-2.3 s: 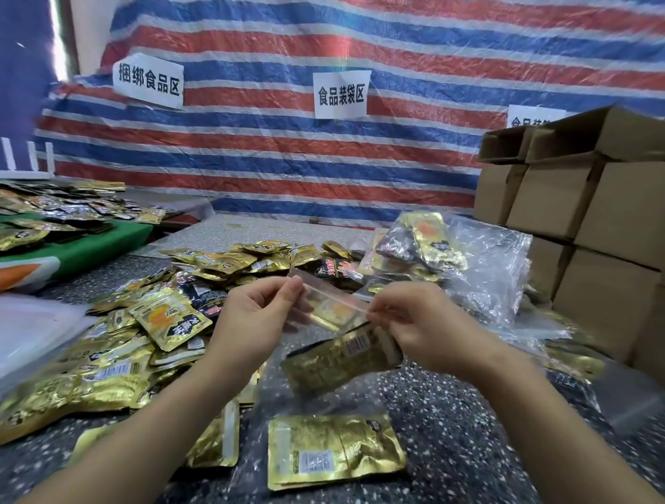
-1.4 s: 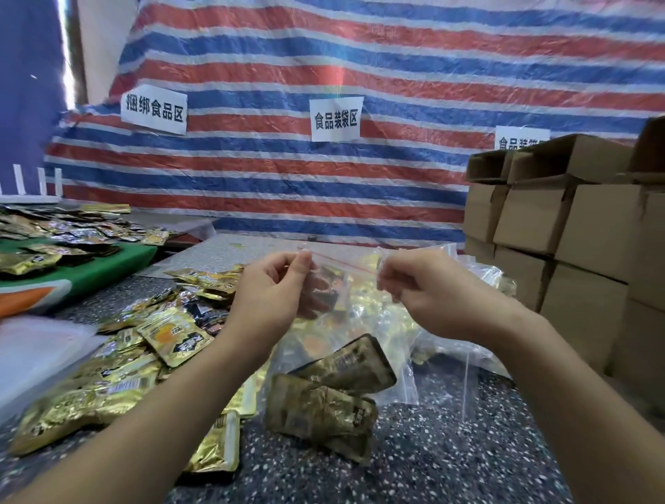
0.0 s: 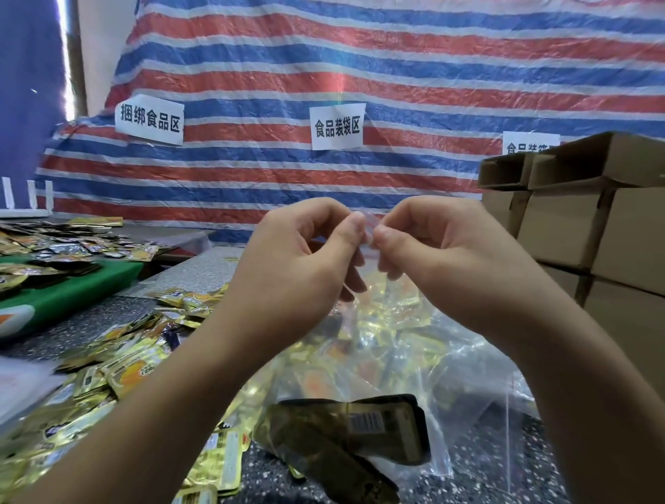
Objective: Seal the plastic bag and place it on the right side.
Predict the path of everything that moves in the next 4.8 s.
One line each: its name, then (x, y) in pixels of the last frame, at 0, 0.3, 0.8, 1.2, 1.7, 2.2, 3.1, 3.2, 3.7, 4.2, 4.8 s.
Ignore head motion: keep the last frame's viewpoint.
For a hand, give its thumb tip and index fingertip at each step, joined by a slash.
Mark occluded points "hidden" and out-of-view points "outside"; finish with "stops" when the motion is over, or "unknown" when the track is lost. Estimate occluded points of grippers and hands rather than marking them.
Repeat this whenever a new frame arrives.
clear zip bag with red seal line: (348, 369) (348, 377) (351, 381) (350, 384) (319, 368) (309, 344) (338, 341) (350, 343) (486, 357) (519, 420) (589, 460)
bundle of gold snack packets: (359, 426) (358, 439) (362, 444) (360, 445) (314, 442) (276, 407) (318, 415) (337, 415) (508, 402) (518, 464) outside
bundle of gold snack packets: (327, 462) (328, 470) (328, 469) (328, 470) (280, 482) (257, 432) (293, 448) (305, 459) (484, 440) (516, 485) outside
clear bag of black snack packets: hidden hidden hidden hidden hidden hidden hidden hidden (295, 428) (326, 451) outside
clear bag of gold and orange packets: hidden hidden hidden hidden hidden hidden hidden hidden (340, 407) (378, 406) (441, 431)
left hand: (361, 218)/(372, 244) (359, 223)/(366, 249) (371, 226)/(376, 252) (370, 223)/(372, 248) (326, 190)/(329, 221) (295, 187)/(302, 213) (317, 190)/(322, 220) (321, 197)/(332, 226) (355, 303)/(351, 322) (356, 375)/(330, 382) (411, 402)/(400, 383)
right hand: (369, 227)/(369, 255) (364, 237)/(368, 257) (365, 228)/(374, 263) (368, 231)/(379, 263) (363, 238)/(369, 261) (392, 280)/(402, 302) (457, 296)/(455, 312) (449, 286)/(453, 297) (507, 254)/(495, 269) (434, 352)/(438, 333) (415, 394)/(419, 363)

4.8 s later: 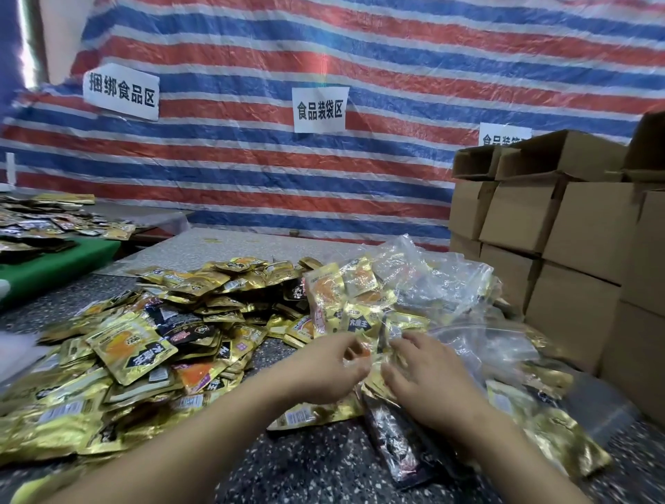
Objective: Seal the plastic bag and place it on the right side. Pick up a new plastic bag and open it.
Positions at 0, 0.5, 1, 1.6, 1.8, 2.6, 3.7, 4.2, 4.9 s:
clear zip bag: hidden hidden hidden hidden hidden outside (320, 304) (268, 365) (332, 350)
clear bag of black snack packets: (405, 444) (408, 442) (403, 476) stops
clear bag of gold and orange packets: (400, 387) (416, 395) (397, 397) hidden hidden (447, 426) stops
left hand: (376, 364)/(368, 350) (311, 405)/(308, 391) (320, 372)/(308, 383) (209, 289)/(201, 319) (88, 299)/(60, 339) outside (260, 294)/(274, 293) (330, 364)/(352, 342) (325, 348)/(310, 374)
right hand: (381, 358)/(386, 333) (411, 353)/(409, 333) (387, 344)/(387, 344) (358, 353)/(379, 387) (316, 351)/(353, 395) (300, 354)/(322, 406) (374, 318)/(371, 330) (374, 304)/(345, 344) (320, 362)/(310, 374)

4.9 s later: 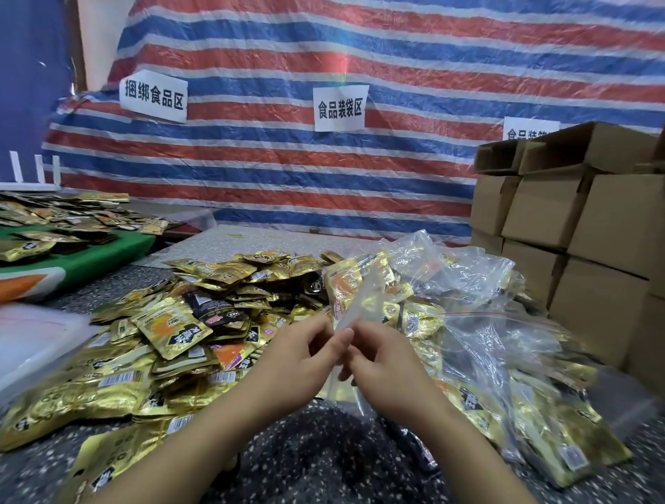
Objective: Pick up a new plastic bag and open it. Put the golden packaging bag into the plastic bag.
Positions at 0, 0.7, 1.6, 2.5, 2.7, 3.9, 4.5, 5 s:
clear zip bag: (355, 333) (354, 344) (362, 344) (317, 366) (319, 384) (321, 405) (325, 391) (318, 377)
bundle of gold snack packets: hidden hidden hidden hidden hidden (229, 321) (362, 280) (353, 349)
left hand: (349, 330)/(334, 353) (337, 322)/(330, 358) (360, 360)/(343, 369) (308, 290)/(278, 334) (305, 318)/(287, 347) (306, 342)/(285, 364) (310, 332)/(290, 356) (328, 319)/(312, 340)
right hand: (343, 343)/(335, 354) (336, 341)/(347, 367) (387, 324)/(398, 343) (298, 235)/(298, 239) (261, 261)/(228, 244) (221, 341)/(239, 293) (382, 259)/(375, 252) (351, 331)/(345, 316)

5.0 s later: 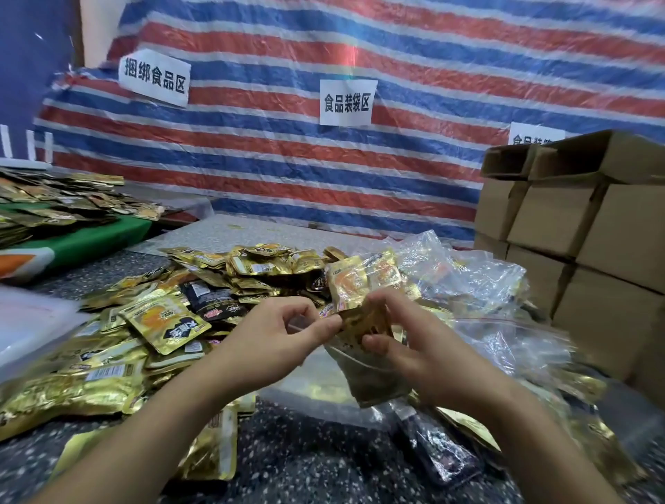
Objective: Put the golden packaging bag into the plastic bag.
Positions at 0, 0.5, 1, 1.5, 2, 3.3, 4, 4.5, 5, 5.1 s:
clear zip bag: (327, 382) (345, 379) (338, 343) (336, 360) (334, 393) (337, 382) (329, 394) (330, 403) (333, 395) (332, 382)
bundle of gold snack packets: (366, 353) (363, 379) (338, 373) (325, 421) (312, 444) (325, 435) (324, 438) (321, 447) (326, 437) (327, 443)
bundle of gold snack packets: hidden hidden hidden hidden hidden (411, 269) (392, 335) (396, 376) (357, 381) (334, 417)
left hand: (341, 320)/(321, 341) (343, 326)/(344, 352) (322, 288)/(334, 305) (304, 269)/(320, 291) (316, 307)/(318, 335) (340, 307)/(344, 310) (339, 303)/(345, 315) (350, 314)/(365, 339) (338, 297)/(349, 320) (331, 289)/(342, 315)
right hand: (364, 333)/(360, 318) (354, 344)/(335, 331) (366, 315)/(360, 313) (365, 223)/(360, 245) (316, 244)/(322, 246) (412, 274)/(395, 265) (397, 316)/(381, 304) (380, 356)/(368, 352) (366, 326)/(390, 365) (363, 342)/(368, 362)

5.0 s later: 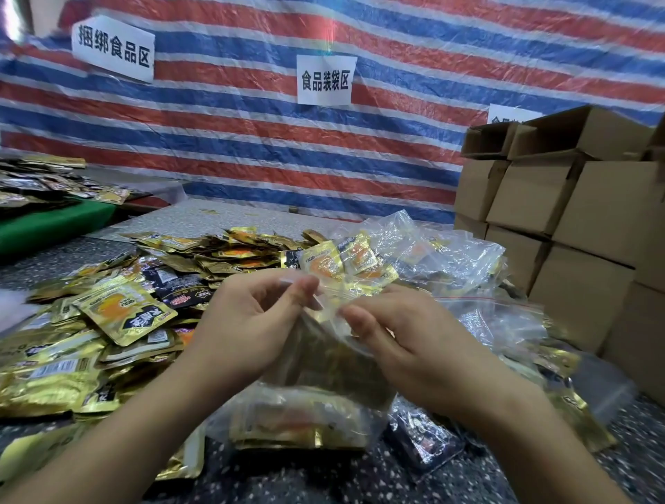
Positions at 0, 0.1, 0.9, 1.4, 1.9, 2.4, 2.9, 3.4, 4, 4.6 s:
clear zip bag: (306, 379) (305, 365) (367, 329) (370, 274) (371, 278) (362, 279) (358, 280) (355, 274) (340, 256) (311, 220)
bundle of gold snack packets: (299, 424) (300, 430) (347, 430) (344, 345) (332, 370) (326, 350) (323, 358) (320, 351) (309, 341) (270, 306)
bundle of gold snack packets: (332, 364) (308, 402) (384, 368) (372, 306) (386, 325) (371, 316) (369, 317) (366, 307) (355, 296) (301, 255)
left hand: (310, 275)/(324, 301) (303, 267)/(316, 296) (368, 159)/(395, 203) (368, 138)/(377, 176) (367, 129)/(366, 171) (383, 142)/(380, 182) (381, 151)/(379, 182) (371, 136)/(376, 163) (352, 125)/(362, 147) (256, 77)/(272, 96)
right hand: (341, 306)/(368, 346) (337, 322)/(345, 344) (358, 196)/(375, 194) (383, 172)/(387, 201) (392, 155)/(393, 186) (374, 161)/(378, 187) (376, 160)/(379, 183) (381, 163)/(385, 180) (377, 165)/(379, 187) (387, 188)/(396, 207)

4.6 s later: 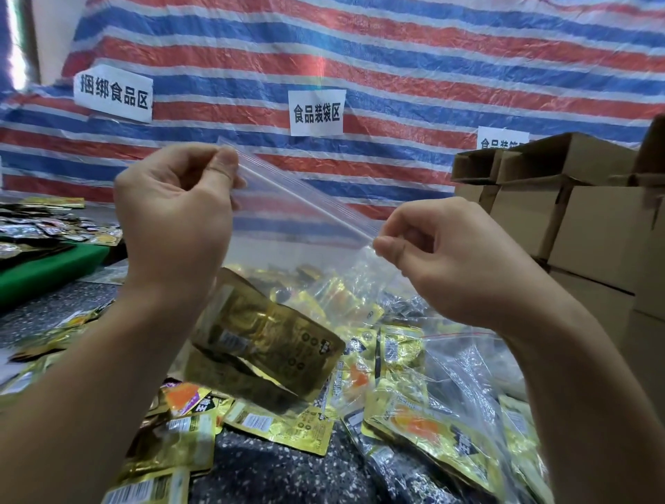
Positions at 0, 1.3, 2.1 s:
clear zip bag: (286, 286) (433, 349) (433, 349)
bundle of gold snack packets: (244, 382) (406, 379) (406, 379)
bundle of gold snack packets: (270, 335) (457, 375) (457, 375)
left hand: (229, 141)/(245, 159) (337, 231)/(330, 214) (371, 281)/(365, 271)
right hand: (369, 239)/(379, 259) (422, 264)/(440, 250) (391, 295)/(409, 279)

